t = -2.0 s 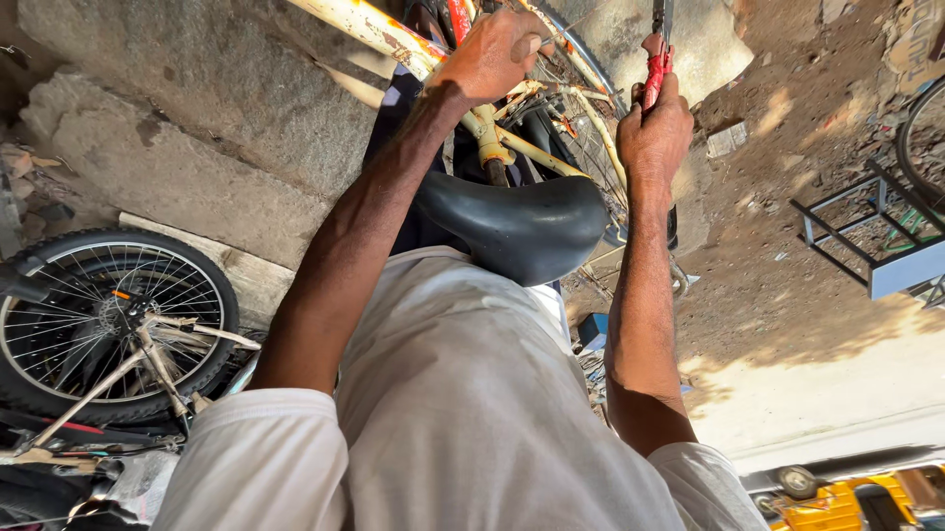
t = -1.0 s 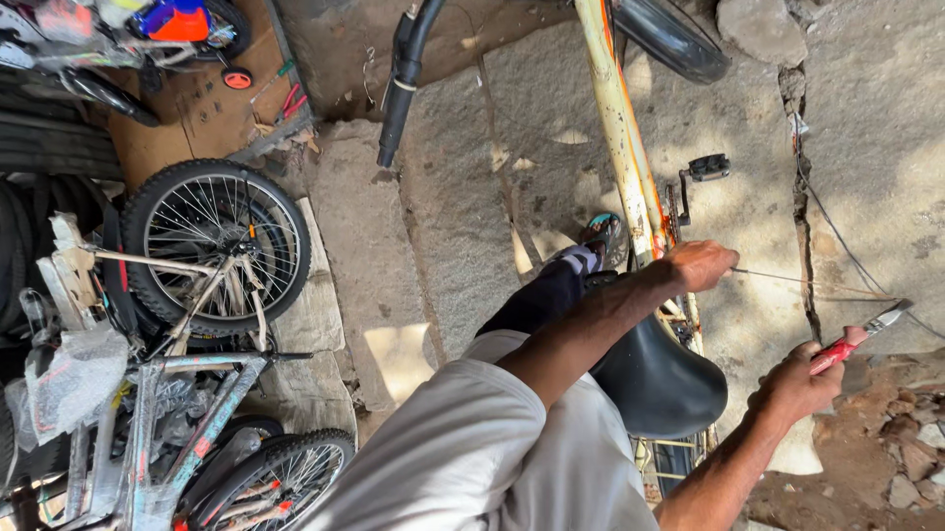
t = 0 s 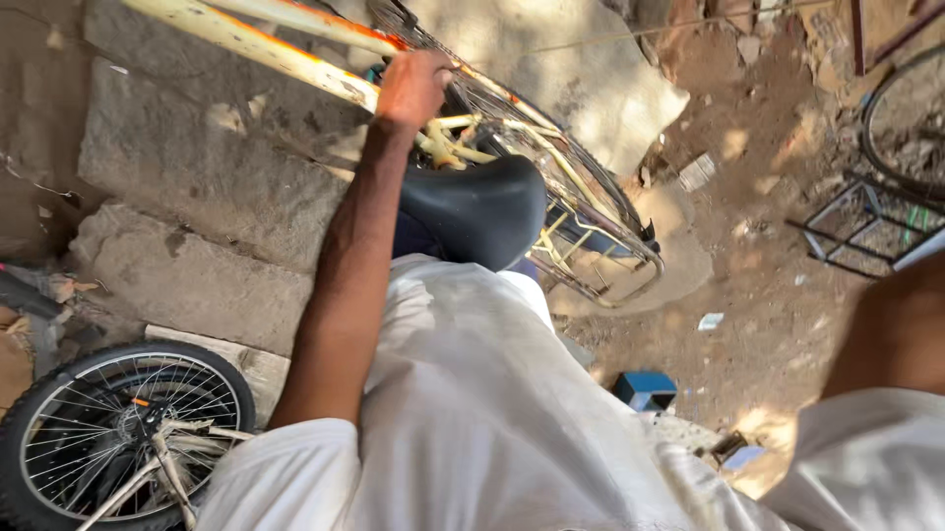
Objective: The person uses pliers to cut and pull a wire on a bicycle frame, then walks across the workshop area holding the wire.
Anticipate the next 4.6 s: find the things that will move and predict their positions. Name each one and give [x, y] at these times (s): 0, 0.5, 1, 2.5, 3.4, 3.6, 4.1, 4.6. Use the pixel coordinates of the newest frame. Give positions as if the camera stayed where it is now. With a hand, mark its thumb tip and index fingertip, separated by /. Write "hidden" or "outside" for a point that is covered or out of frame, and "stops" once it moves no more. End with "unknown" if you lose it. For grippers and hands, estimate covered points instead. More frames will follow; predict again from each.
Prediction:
red-handled combination pliers: [621, 63] [680, 94] [728, 119] [685, 132] [649, 144] [626, 143] [412, 246] [353, 216]
thin steel cable wire: [605, 38] hidden hidden hidden hidden hidden outside outside
cream and orange bicycle with black saddle: [428, 130] [446, 133] [461, 131] [438, 136] [449, 136] [436, 135] [302, 166] [250, 136]
left hand: [443, 78]/[446, 70] [444, 70]/[445, 59] [445, 90]/[443, 80] [444, 81]/[438, 78] [448, 86]/[451, 76] [439, 80]/[430, 70] [340, 139]/[339, 134] [189, 236]/[193, 221]
right hand: [769, 259]/[763, 264] [763, 205]/[752, 215] [694, 106]/[686, 122] [670, 149]/[663, 142] [622, 180]/[613, 174] [596, 192]/[605, 183] [489, 239]/[515, 190] [466, 167]/[523, 113]

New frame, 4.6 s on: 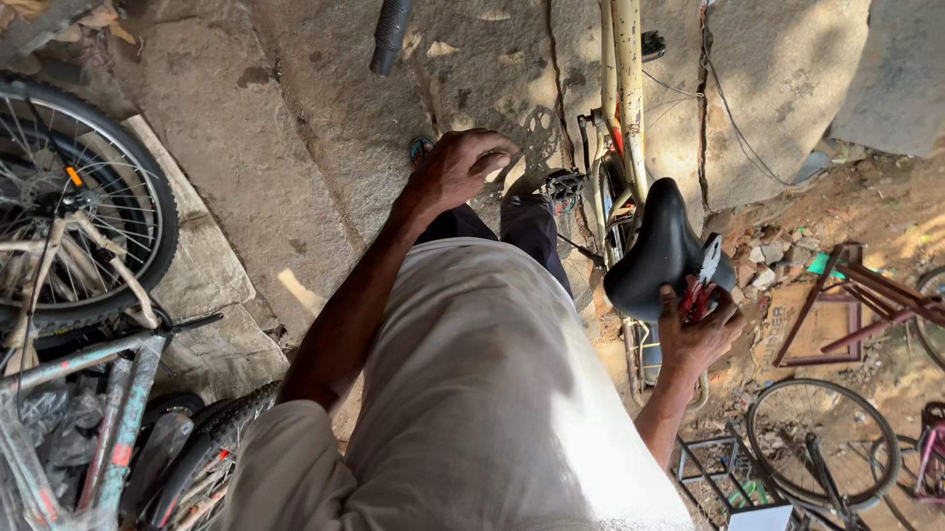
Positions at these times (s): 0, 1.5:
red-handled combination pliers: [700, 283] [401, 128]
cream and orange bicycle with black saddle: [632, 162] [367, 69]
left hand: [505, 159]/[509, 150] [244, 131]/[248, 127]
right hand: [666, 288]/[726, 293] [247, 103]/[253, 95]

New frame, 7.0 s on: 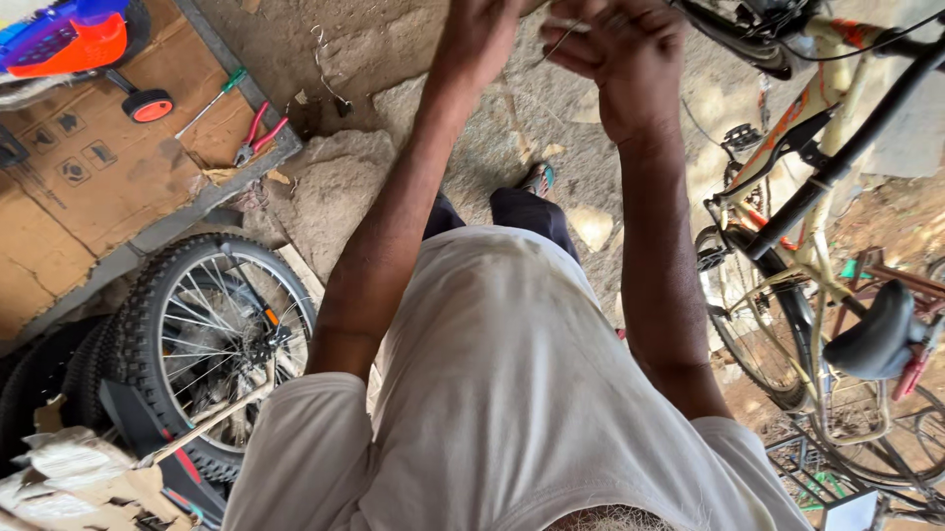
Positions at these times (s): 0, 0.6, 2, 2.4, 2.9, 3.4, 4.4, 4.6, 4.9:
red-handled combination pliers: [918, 358] [918, 358] hidden hidden [785, 437] [852, 459] [803, 428] [806, 428] [819, 433]
thin steel cable wire: [558, 43] [640, 32] [820, 363] [829, 342] [822, 352] [777, 361] [751, 372] [749, 378] [762, 378]
right hand: [588, 12]/[575, 10] [731, 15]/[704, 14] unknown

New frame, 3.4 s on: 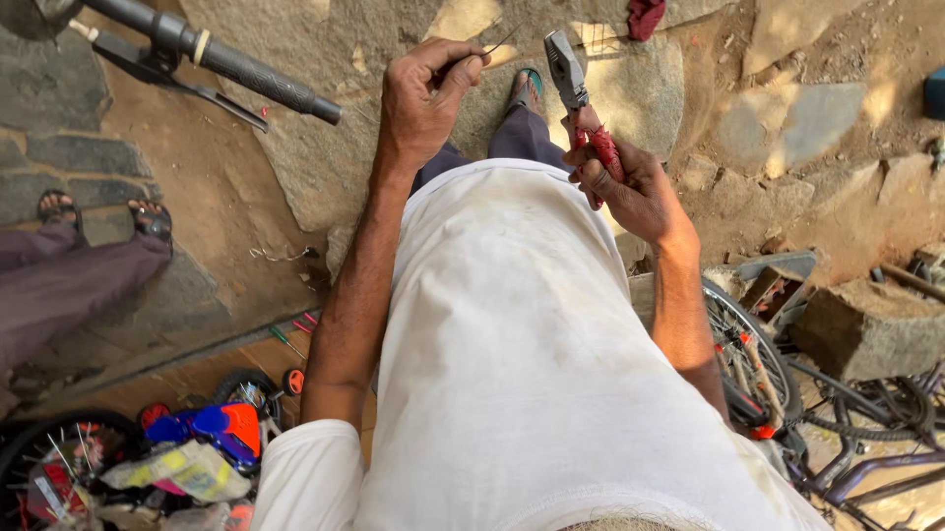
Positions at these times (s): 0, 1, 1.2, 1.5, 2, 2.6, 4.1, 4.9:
red-handled combination pliers: [580, 115] [564, 114] [570, 102] [559, 113] [584, 106] [594, 85] [610, 67] [632, 46]
thin steel cable wire: [499, 43] [550, 46] [566, 41] [562, 26] outside [568, 7] [577, 12] [563, 16]
left hand: [476, 60]/[480, 51] [500, 76]/[502, 72] [503, 79]/[504, 81] [525, 55]/[530, 43] [525, 28]/[531, 28] [535, 38]/[537, 45] [521, 36]/[532, 32] [519, 42]/[529, 40]
right hand: [586, 163]/[574, 149] [563, 161]/[578, 138] [563, 149]/[573, 127] [546, 160]/[561, 134] [573, 156]/[572, 127] [577, 141]/[588, 122] [591, 119]/[613, 120] [609, 100]/[639, 106]

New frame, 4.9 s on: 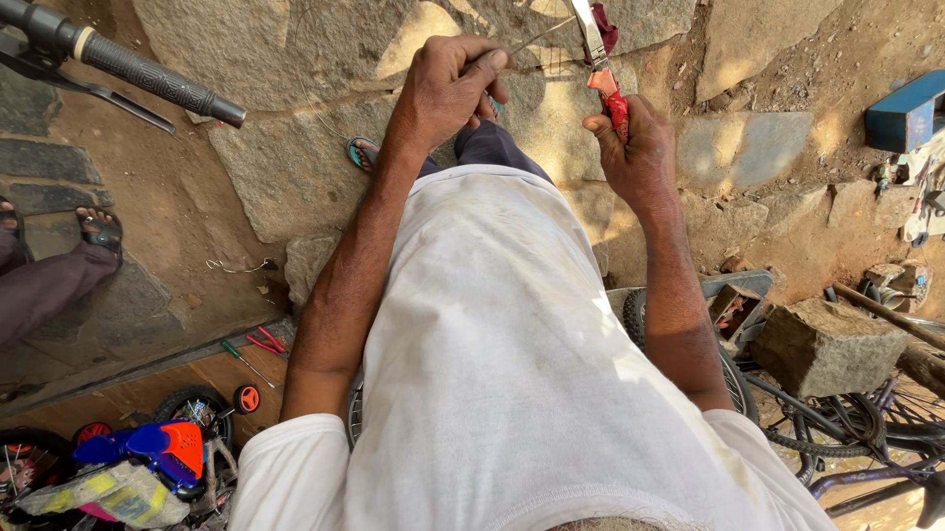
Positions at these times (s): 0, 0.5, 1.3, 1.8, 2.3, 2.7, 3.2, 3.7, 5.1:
red-handled combination pliers: [601, 77] [567, 88] [568, 85] [579, 71] [578, 63] [581, 71] [594, 54] [568, 51] [583, 94]
thin steel cable wire: [540, 35] [520, 23] [517, 34] [526, 54] [526, 52] [530, 48] [536, 42] [542, 35] outside
left hand: [497, 58]/[507, 56] [499, 41]/[510, 37] [503, 54]/[512, 65] [494, 49]/[504, 50] [496, 46]/[506, 44] [499, 51]/[511, 51] [496, 48]/[507, 47] [525, 37]/[533, 53] [483, 38]/[497, 39]
right hand: [583, 119]/[612, 125] [570, 140]/[565, 128] [554, 126]/[583, 115] [571, 123]/[576, 120] [559, 105]/[594, 99] [569, 119]/[593, 117] [579, 91]/[607, 91] [547, 32]/[525, 36] [577, 144]/[570, 126]

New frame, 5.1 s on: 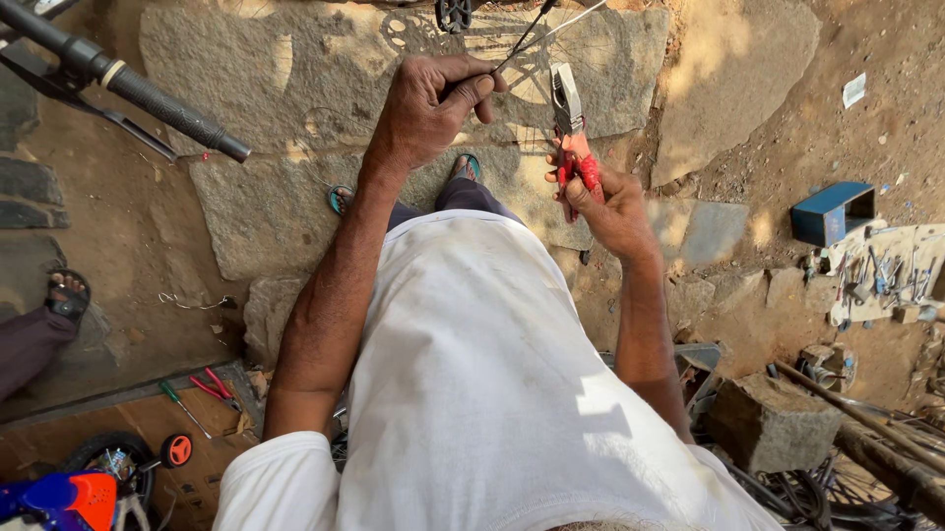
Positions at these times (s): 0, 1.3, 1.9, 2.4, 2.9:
red-handled combination pliers: [573, 143] [553, 120] [596, 18] outside outside
thin steel cable wire: [549, 32] [508, 91] [418, 143] [344, 243] [327, 216]
cream and orange bicycle with black saddle: [111, 74] [111, 74] [111, 74] [235, 85] [300, 91]
left hand: [491, 80]/[503, 83] [491, 97]/[493, 111] [378, 189]/[383, 184] [341, 277]/[348, 271] [330, 286]/[341, 280]
right hand: [566, 186]/[559, 172] [551, 160]/[578, 132] [580, 49]/[601, 53] unknown

